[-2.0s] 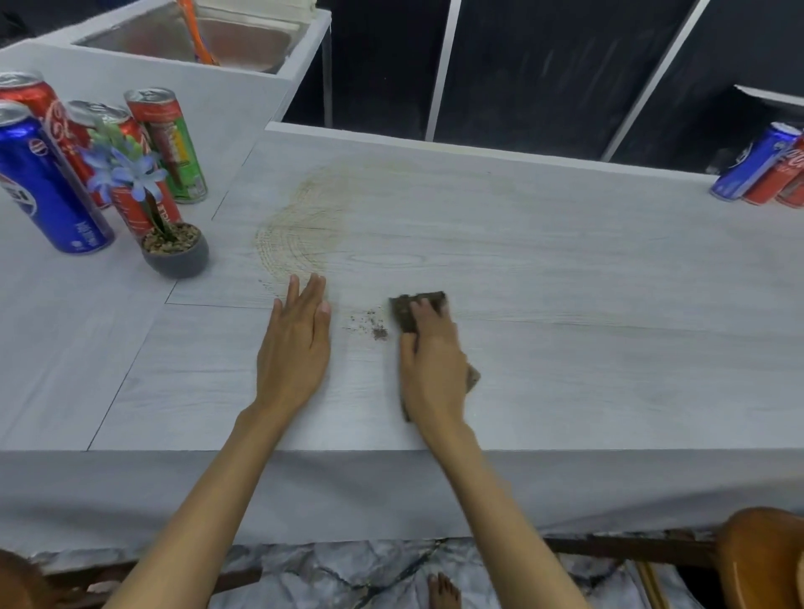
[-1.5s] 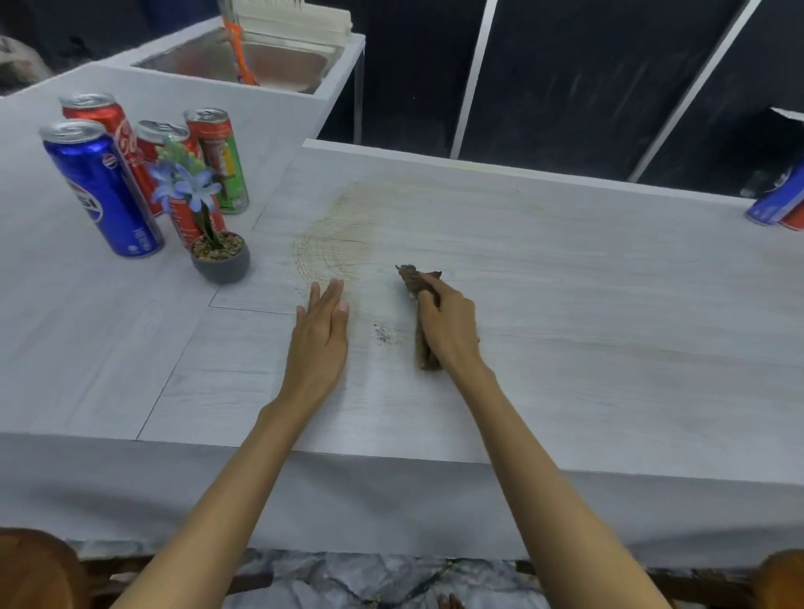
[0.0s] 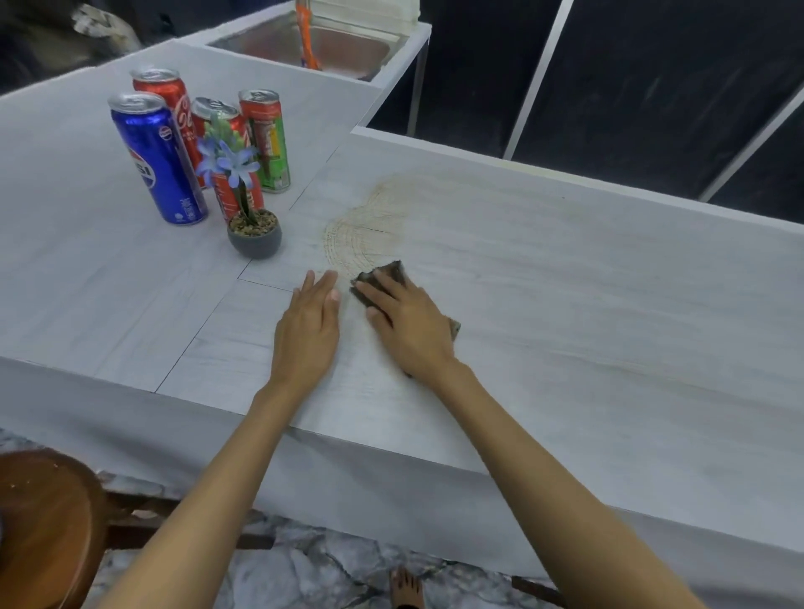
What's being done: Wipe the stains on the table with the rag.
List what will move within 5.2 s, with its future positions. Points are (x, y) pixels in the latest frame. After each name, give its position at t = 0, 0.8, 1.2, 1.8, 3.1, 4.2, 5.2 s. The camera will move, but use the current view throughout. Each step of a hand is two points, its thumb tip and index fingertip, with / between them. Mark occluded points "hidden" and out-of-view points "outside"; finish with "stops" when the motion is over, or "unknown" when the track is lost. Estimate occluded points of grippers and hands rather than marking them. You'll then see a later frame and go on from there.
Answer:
brown patterned rag: (396, 301) (330, 289) (395, 214) (456, 201) (429, 181) (503, 200) (483, 334)
left hand: (333, 290)/(332, 267) (280, 282)/(270, 258) (303, 269)/(294, 243) (331, 237)/(319, 219) (342, 222)/(328, 208) (434, 223)/(422, 207) (367, 309)/(360, 273)
right hand: (370, 304)/(360, 279) (310, 302)/(289, 279) (378, 206)/(367, 194) (441, 194)/(431, 180) (418, 170)/(410, 158) (490, 190)/(481, 180) (477, 347)/(456, 316)

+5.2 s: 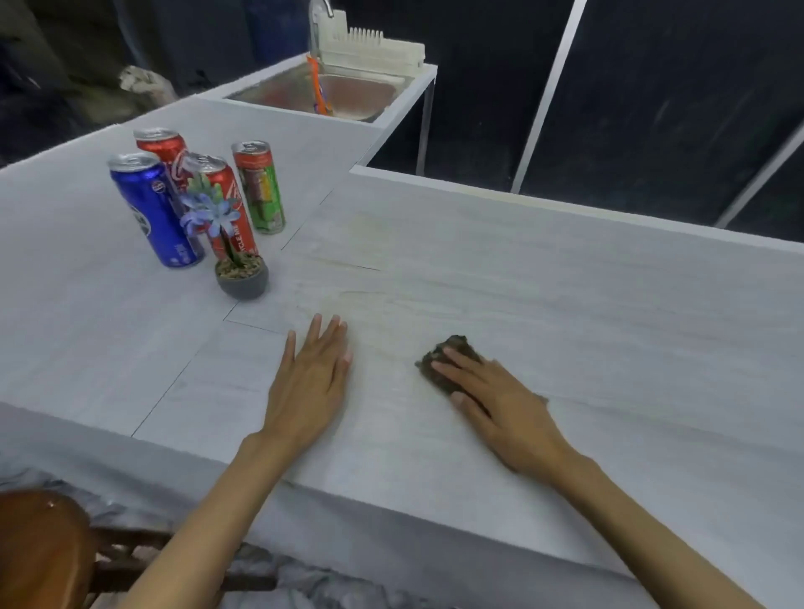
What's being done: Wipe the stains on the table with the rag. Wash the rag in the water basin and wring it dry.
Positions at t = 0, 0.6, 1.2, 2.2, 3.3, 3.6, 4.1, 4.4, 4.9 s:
brown patterned rag: (462, 373) (501, 440) (249, 443) outside outside outside outside outside outside
left hand: (345, 349)/(341, 312) (338, 401)/(338, 359) (189, 369)/(208, 346) outside outside outside outside outside outside
right hand: (456, 387)/(436, 354) (486, 447)/(473, 402) (222, 434)/(193, 396) outside outside outside outside outside outside

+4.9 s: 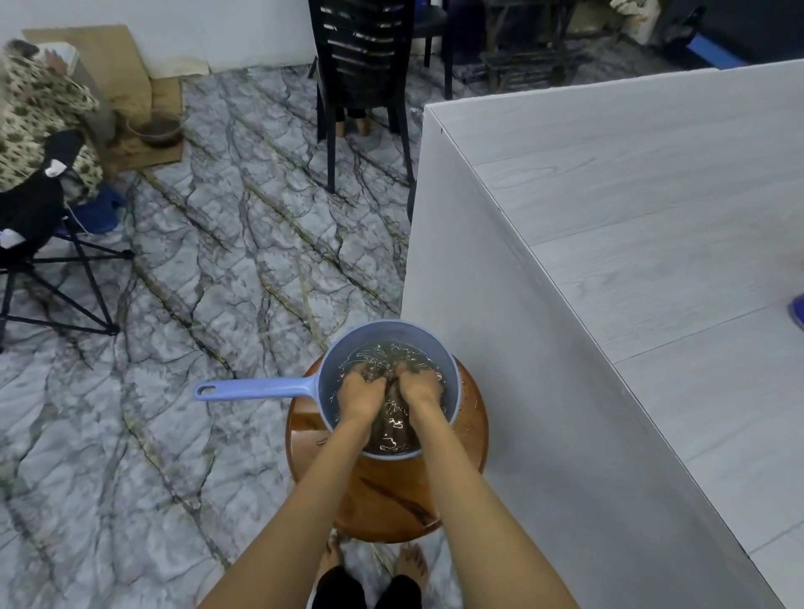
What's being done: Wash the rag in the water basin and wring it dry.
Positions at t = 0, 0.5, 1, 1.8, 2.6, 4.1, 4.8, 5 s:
brown patterned rag: (391, 408) (390, 398) (392, 399) (384, 398) (394, 376) (385, 396) (380, 386) (386, 392)
left hand: (377, 378)/(373, 362) (357, 355)/(369, 380) (368, 350)/(379, 381) (380, 364)/(378, 358) (376, 390)/(365, 348) (407, 355)/(408, 347) (414, 325)/(429, 319) (421, 335)/(420, 320)
right hand: (398, 363)/(391, 379) (419, 360)/(400, 371) (406, 357)/(404, 369) (403, 367)/(413, 372) (397, 384)/(413, 377) (389, 404)/(406, 358) (360, 417)/(359, 415) (353, 407)/(354, 385)

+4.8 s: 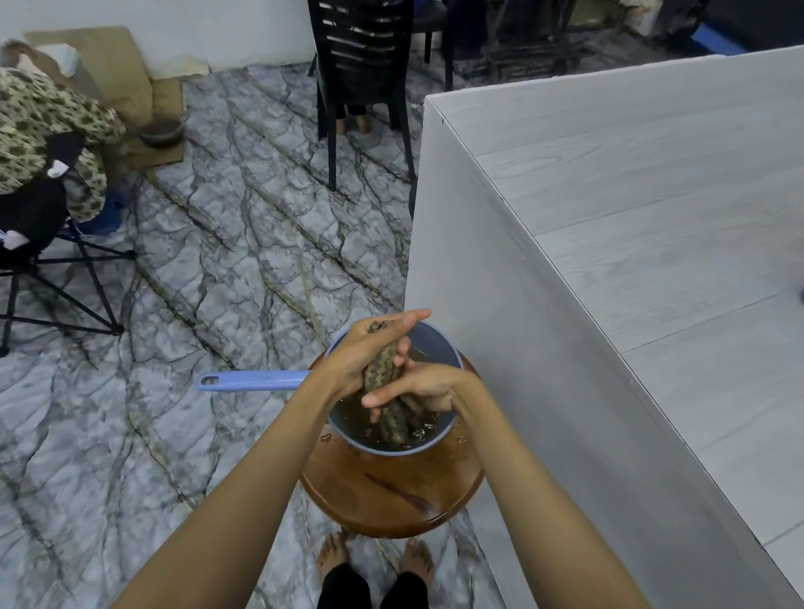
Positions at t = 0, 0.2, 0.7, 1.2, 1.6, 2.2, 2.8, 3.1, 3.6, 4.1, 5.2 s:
brown patterned rag: (383, 379) (389, 386) (386, 376) (395, 368) (395, 369) (392, 340) (378, 351) (387, 356) (382, 370) (392, 385) (393, 397)
left hand: (417, 317)/(432, 311) (424, 328)/(423, 313) (385, 322)/(396, 349) (403, 294)/(415, 317) (422, 333)/(433, 337) (431, 324)/(401, 330) (397, 330)/(380, 337) (370, 307)/(404, 320) (375, 324)/(403, 325) (368, 349)/(366, 355) (384, 369)/(384, 365)
right hand: (363, 412)/(362, 409) (356, 401)/(357, 380) (380, 385)/(378, 394) (363, 401)/(365, 381) (381, 400)/(358, 381) (354, 407)/(362, 403) (386, 388)/(386, 389) (367, 397)/(372, 367) (390, 346)/(393, 363) (390, 355)/(392, 348) (392, 340)/(394, 354)

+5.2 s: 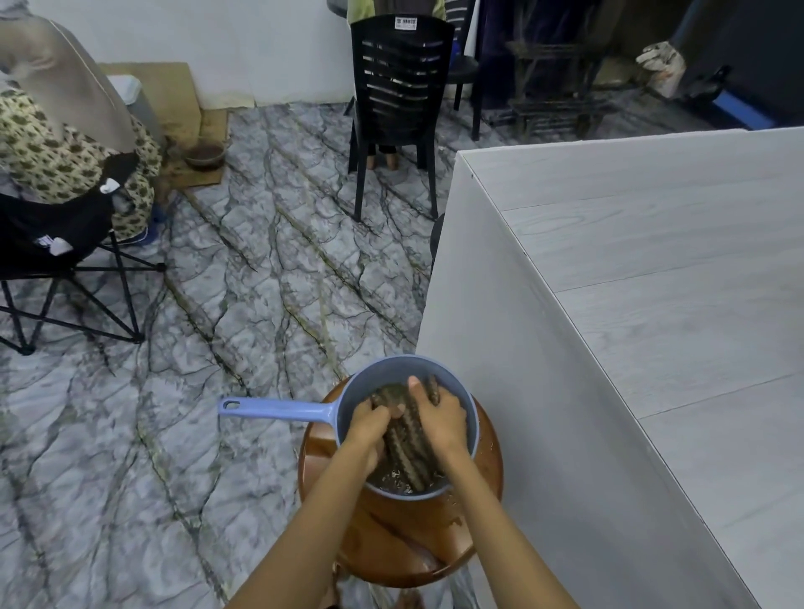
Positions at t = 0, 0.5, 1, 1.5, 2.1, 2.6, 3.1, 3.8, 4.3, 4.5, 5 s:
brown patterned rag: (404, 437) (406, 432) (398, 415) (406, 420) (421, 413) (402, 422) (405, 405) (420, 392) (413, 366) (398, 376) (418, 380)
left hand: (399, 407)/(398, 403) (389, 398)/(395, 413) (423, 385)/(402, 378) (419, 352)/(432, 381) (446, 364)/(454, 362) (421, 346)/(405, 382) (413, 336)/(422, 368) (446, 367)/(449, 381) (449, 338)/(430, 368) (427, 352)/(416, 383) (443, 337)/(442, 359)
right hand: (409, 379)/(409, 394) (423, 374)/(415, 400) (390, 431)/(389, 387) (411, 437)/(390, 394) (407, 439)/(383, 434) (386, 425)/(385, 432) (400, 410)/(393, 421) (425, 465)/(384, 449) (380, 429)/(382, 435) (387, 427)/(383, 430) (396, 431)/(416, 407)

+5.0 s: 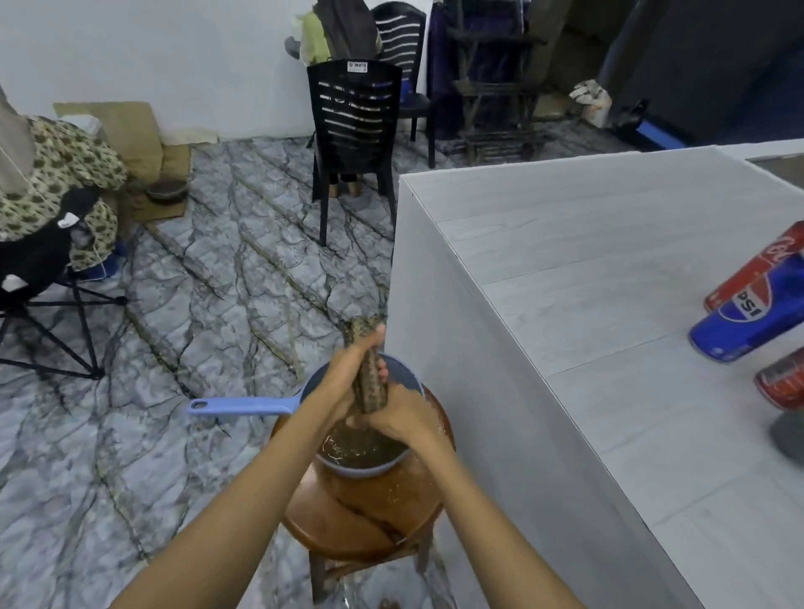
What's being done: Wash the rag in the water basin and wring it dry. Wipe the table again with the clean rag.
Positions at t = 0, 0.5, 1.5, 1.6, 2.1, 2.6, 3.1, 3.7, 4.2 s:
brown patterned rag: (368, 369) (462, 391) hidden hidden outside outside outside outside outside
left hand: (386, 328)/(387, 348) (468, 364)/(484, 369) unknown
right hand: (351, 416)/(370, 396) (465, 391)/(479, 382) unknown

